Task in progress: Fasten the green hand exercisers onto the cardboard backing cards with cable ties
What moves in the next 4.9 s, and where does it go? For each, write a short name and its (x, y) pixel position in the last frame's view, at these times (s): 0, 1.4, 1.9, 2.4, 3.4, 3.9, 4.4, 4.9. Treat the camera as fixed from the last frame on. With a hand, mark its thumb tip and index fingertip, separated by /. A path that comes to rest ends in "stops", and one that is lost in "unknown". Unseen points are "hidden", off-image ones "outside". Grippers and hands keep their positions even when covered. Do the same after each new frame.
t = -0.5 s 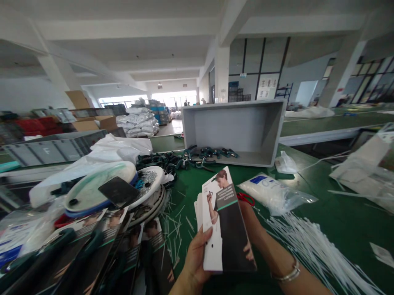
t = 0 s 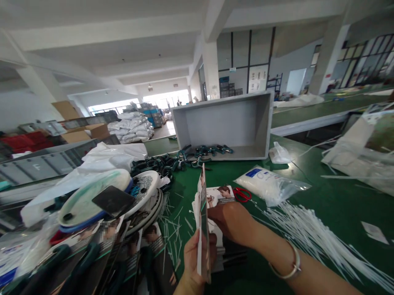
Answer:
printed cardboard backing card: (204, 223) (197, 224) (210, 222) (227, 223) (224, 220) (212, 214) (213, 217) (213, 223)
white cable tie: hidden (193, 216) (194, 215) (212, 207) (212, 204) hidden hidden hidden
white cable tie: hidden hidden hidden hidden hidden hidden (270, 213) (232, 216)
right hand: (216, 218)/(209, 219) (213, 222)/(208, 220) (212, 212)/(207, 208) unknown

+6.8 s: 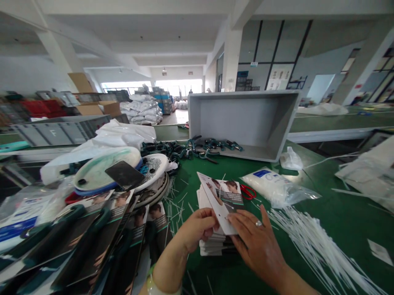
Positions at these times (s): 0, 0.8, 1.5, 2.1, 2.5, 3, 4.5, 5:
printed cardboard backing card: (222, 205) (231, 197) (217, 200) (219, 199) (220, 195) (223, 194) (224, 203) (224, 203)
green hand exerciser: hidden hidden hidden hidden hidden hidden (224, 189) (230, 178)
white cable tie: (239, 210) (237, 210) (231, 209) (212, 213) (209, 208) (206, 202) stops
left hand: (218, 223)/(220, 222) (237, 204)/(234, 210) (225, 209)/(216, 197) (210, 213)/(211, 210) (201, 201)/(203, 201) (212, 208)/(210, 195) (213, 214)/(212, 201) (213, 214)/(212, 201)
right hand: (238, 236)/(228, 219) (249, 209)/(242, 201) (237, 224)/(229, 213) (225, 222)/(219, 214) (226, 225)/(220, 216) (221, 163)/(220, 160) (239, 188)/(238, 184) (247, 177)/(244, 175)

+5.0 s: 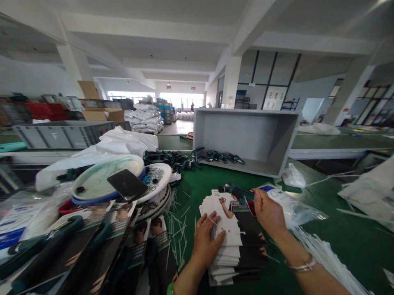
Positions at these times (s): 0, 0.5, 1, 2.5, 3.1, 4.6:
green hand exerciser: (239, 194) (234, 217) (235, 215) (236, 218) (232, 215) (228, 218)
white cable tie: (212, 220) hidden hidden hidden hidden (219, 230)
left hand: (222, 234)/(219, 218) (211, 213)/(209, 207) (236, 200)/(237, 202) (236, 206)/(237, 207) (231, 210)/(230, 206) (217, 231)/(217, 232)
right hand: (257, 194)/(253, 192) (249, 224)/(247, 223) (240, 216)/(238, 220) (237, 211)/(236, 212) (233, 207)/(230, 208) (234, 234)/(233, 237)

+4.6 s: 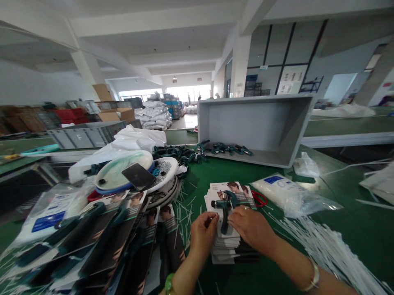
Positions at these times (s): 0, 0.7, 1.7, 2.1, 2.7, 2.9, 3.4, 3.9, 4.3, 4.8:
red-handled scissors: (259, 198) (259, 198) (259, 198) (259, 198) (259, 198) (259, 198) (258, 207) (257, 218) (252, 212) (243, 208)
white cable tie: (220, 216) (223, 213) (225, 215) (221, 212) (230, 217) (232, 216) (230, 218) hidden hidden hidden
left hand: (217, 217)/(217, 218) (216, 217)/(221, 215) (224, 217)/(226, 215) (221, 220)/(221, 213) (224, 214)/(219, 212) (222, 214)/(219, 214) (224, 217)/(222, 210) (228, 209)/(229, 213) stops
right hand: (232, 220)/(231, 223) (229, 214)/(226, 214) (231, 210)/(229, 214) (229, 208)/(226, 211) (230, 224)/(230, 229) (231, 226)/(232, 232) (254, 199)/(252, 196) (271, 223)/(256, 210) (261, 217)/(251, 209) (253, 213)/(243, 207)

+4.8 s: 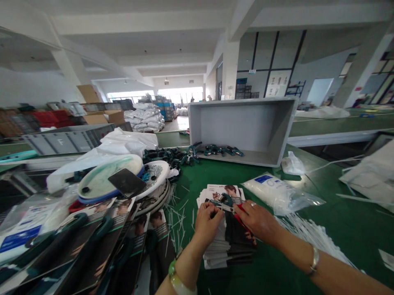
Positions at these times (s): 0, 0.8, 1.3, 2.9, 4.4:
green hand exerciser: (224, 206) (222, 209) (222, 209) (106, 237) (106, 237)
red-handled scissors: (234, 209) (234, 221) (232, 215) (259, 195) (266, 207)
printed cardboard backing card: hidden hidden hidden (232, 217) (227, 208)
left hand: (220, 211)/(222, 217) (212, 221)/(207, 222) (213, 220)/(208, 222) (189, 218)/(182, 210) (225, 209)/(217, 200)
right hand: (243, 214)/(234, 208) (235, 234)/(231, 222) (235, 228)/(228, 220) (252, 206)/(254, 202) (245, 224)/(248, 232)

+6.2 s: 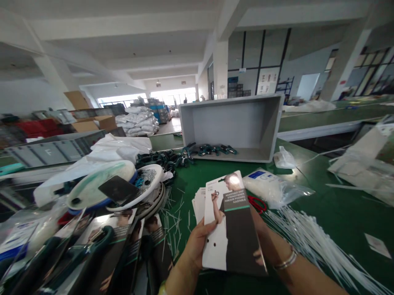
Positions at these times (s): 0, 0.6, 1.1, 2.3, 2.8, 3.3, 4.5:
printed cardboard backing card: (231, 223) (196, 220) (199, 221) (194, 227) (223, 221) (224, 214) (213, 210)
white cable tie: hidden (194, 214) (197, 213) (195, 214) (209, 207) (218, 204) hidden
left hand: (217, 225)/(221, 210) (199, 225)/(198, 217) (202, 225)/(202, 219) (202, 224)/(202, 217) (210, 223)/(213, 214) (213, 220)/(208, 203) (211, 208)/(205, 197)

